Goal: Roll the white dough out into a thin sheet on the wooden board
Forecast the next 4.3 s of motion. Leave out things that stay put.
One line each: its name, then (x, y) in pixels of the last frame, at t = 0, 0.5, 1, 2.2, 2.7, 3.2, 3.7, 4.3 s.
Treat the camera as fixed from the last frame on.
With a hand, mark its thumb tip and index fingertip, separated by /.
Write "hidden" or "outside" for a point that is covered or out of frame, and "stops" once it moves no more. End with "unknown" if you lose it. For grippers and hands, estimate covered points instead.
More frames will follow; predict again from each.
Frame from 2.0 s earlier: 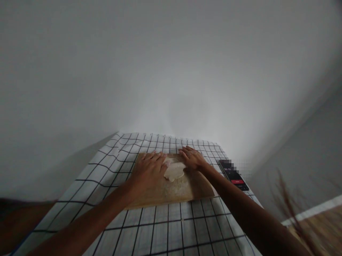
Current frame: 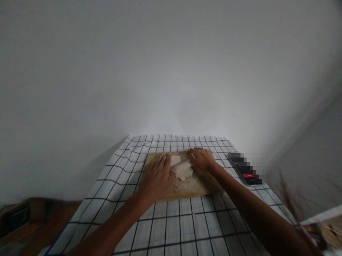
wooden rolling pin: (182, 166) (180, 158) (181, 157) (179, 157) (177, 174) (181, 166) (180, 158) (181, 179)
left hand: (175, 171)/(173, 158) (172, 149)/(170, 149) (170, 151)/(172, 150) (169, 151)/(170, 146) (165, 172)/(169, 160) (172, 158)/(173, 151) unknown
right hand: (191, 153)/(189, 153) (191, 147)/(191, 152) (192, 150)/(190, 150) (189, 150)/(189, 153) (190, 185)/(186, 171) (190, 158)/(190, 158) (188, 150)/(190, 153) (189, 181)/(190, 167)

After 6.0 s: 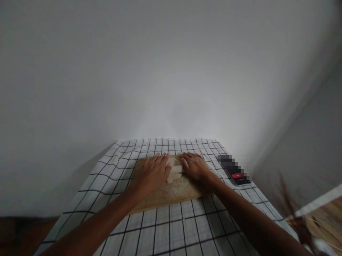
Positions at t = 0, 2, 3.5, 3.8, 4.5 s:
wooden rolling pin: (176, 169) (172, 163) (171, 163) (172, 162) (185, 141)
left hand: (169, 166)/(170, 156) (163, 159)/(162, 157) (163, 157)/(163, 156) (163, 152)/(161, 157) (149, 148)/(156, 150)

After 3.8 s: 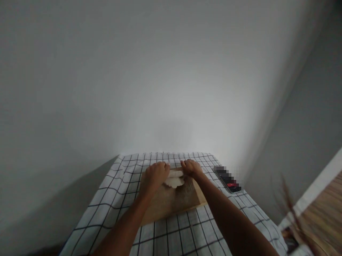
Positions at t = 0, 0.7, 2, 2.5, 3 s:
wooden rolling pin: (176, 174) (188, 154) (191, 154) (190, 153) (197, 151)
white dough: (174, 180) (174, 180) (176, 188) (172, 177) (176, 180)
left hand: (169, 165)/(165, 170) (157, 161)/(162, 162) (177, 179)/(178, 174) (171, 183)/(176, 174) (171, 180)/(176, 175)

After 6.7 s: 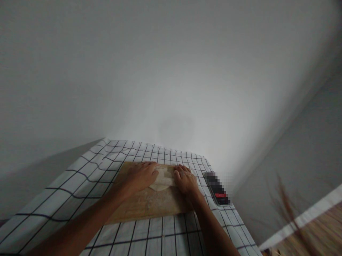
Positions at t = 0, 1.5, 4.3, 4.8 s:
wooden rolling pin: (165, 181) (164, 175) stops

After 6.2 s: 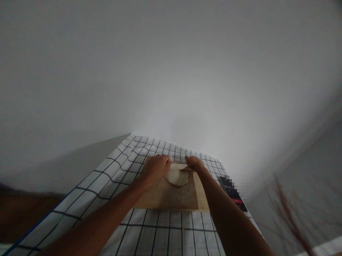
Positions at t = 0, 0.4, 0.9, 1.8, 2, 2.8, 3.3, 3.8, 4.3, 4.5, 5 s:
wooden rolling pin: (178, 166) (179, 169) (182, 169) (182, 170) (182, 172) (182, 170) (181, 171) (179, 176) (178, 181) (178, 183) (179, 180)
right hand: (187, 161)/(186, 161) (189, 163)/(189, 162) (192, 167)/(192, 166) (192, 169)/(192, 166) (194, 174)/(193, 170) (192, 168)/(189, 166) (192, 172)/(190, 167) (190, 178)/(188, 174) (188, 191)/(187, 180) (188, 193)/(186, 181) (188, 186)/(186, 179)

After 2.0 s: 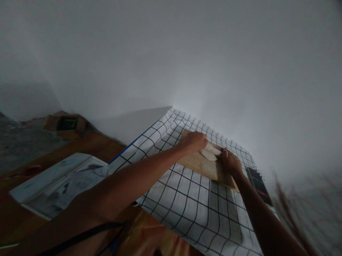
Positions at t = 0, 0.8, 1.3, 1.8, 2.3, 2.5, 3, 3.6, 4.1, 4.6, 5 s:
wooden rolling pin: (213, 149) (212, 148) (212, 148) (210, 151) (209, 155) (210, 156) (209, 155) (208, 156) (209, 158) (210, 156) (210, 153)
right hand: (223, 155)/(222, 151) (221, 150)/(217, 147) (222, 152)/(219, 148) (222, 156)/(218, 153) (218, 165)/(218, 157) (218, 166)/(218, 157) (220, 161)/(218, 156) (217, 166)/(216, 157) (215, 169)/(217, 158) (218, 163)/(217, 156) (222, 158)/(218, 154)

